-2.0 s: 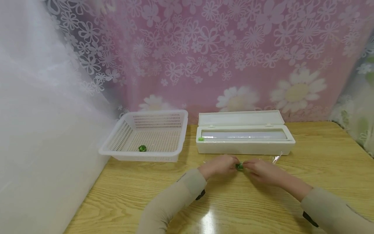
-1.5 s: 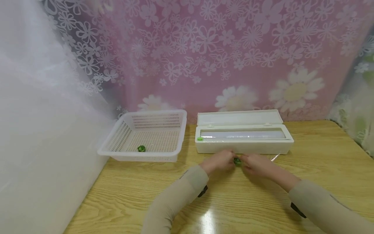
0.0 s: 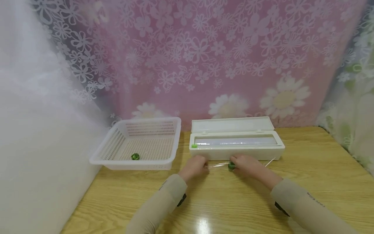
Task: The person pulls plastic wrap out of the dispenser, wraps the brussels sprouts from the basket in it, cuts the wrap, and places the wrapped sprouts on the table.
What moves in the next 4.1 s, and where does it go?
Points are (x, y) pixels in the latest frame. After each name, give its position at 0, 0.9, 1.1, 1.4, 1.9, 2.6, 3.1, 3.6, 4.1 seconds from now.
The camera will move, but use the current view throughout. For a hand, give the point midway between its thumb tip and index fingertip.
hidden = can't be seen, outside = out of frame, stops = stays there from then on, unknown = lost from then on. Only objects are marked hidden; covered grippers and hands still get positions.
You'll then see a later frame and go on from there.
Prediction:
clear plastic wrap sheet: (226, 165) (232, 165) (233, 164) (235, 164) stops
right hand: (238, 167) (255, 169) (264, 171) (269, 171) (270, 171) (268, 171) (269, 170) (269, 169) (274, 173)

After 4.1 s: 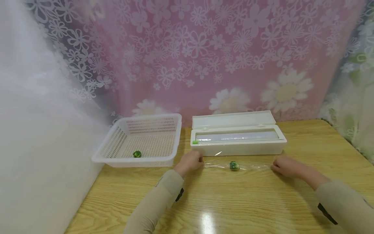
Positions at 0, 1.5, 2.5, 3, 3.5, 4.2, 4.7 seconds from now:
clear plastic wrap sheet: (237, 162) (216, 165) stops
left hand: (205, 164) (203, 140) stops
right hand: (276, 168) (261, 155) (198, 144) (197, 144) (200, 145) (204, 146) (204, 147)

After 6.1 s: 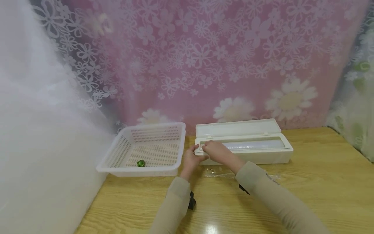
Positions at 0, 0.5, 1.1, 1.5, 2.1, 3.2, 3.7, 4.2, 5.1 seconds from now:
left hand: (207, 150) (207, 151) (207, 151) (208, 151) (208, 150) (208, 151) (208, 151) (208, 151) (215, 154)
right hand: (211, 153) (216, 152) (229, 153) (234, 152) (247, 150) (271, 151) (284, 150) (289, 149) (290, 149)

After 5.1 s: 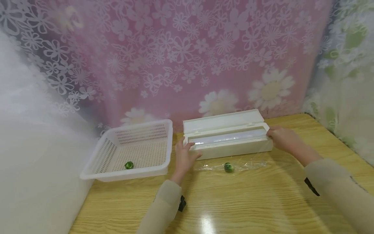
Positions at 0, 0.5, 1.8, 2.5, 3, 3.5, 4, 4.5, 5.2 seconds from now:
clear plastic wrap sheet: (231, 166) (231, 166) (234, 167) (234, 168) (231, 168) (227, 168) (229, 168) (229, 167) (223, 159)
left hand: (203, 149) (210, 160) (209, 175) (209, 172) (229, 166) (231, 170) (232, 169) (230, 164) (226, 162)
right hand: (273, 138) (269, 140) (270, 166) (267, 166) (240, 164) (232, 169) (234, 169) (233, 167) (229, 161)

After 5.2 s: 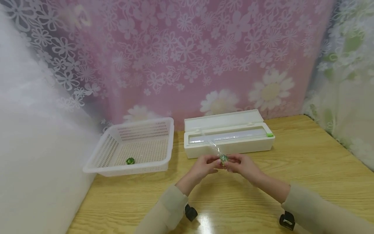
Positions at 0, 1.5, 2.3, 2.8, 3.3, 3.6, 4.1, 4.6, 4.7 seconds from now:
green brussels sprout: (224, 159) hidden (217, 176) (219, 177) stops
clear plastic wrap sheet: (222, 157) (215, 183) (216, 179) (216, 174) (218, 171) stops
left hand: (225, 159) (219, 175) (219, 176) (222, 175) (225, 174) (224, 173) (222, 173) (226, 170) (226, 170)
right hand: (229, 159) (219, 179) (223, 172) (225, 179) (226, 178) (225, 176) (227, 173) stops

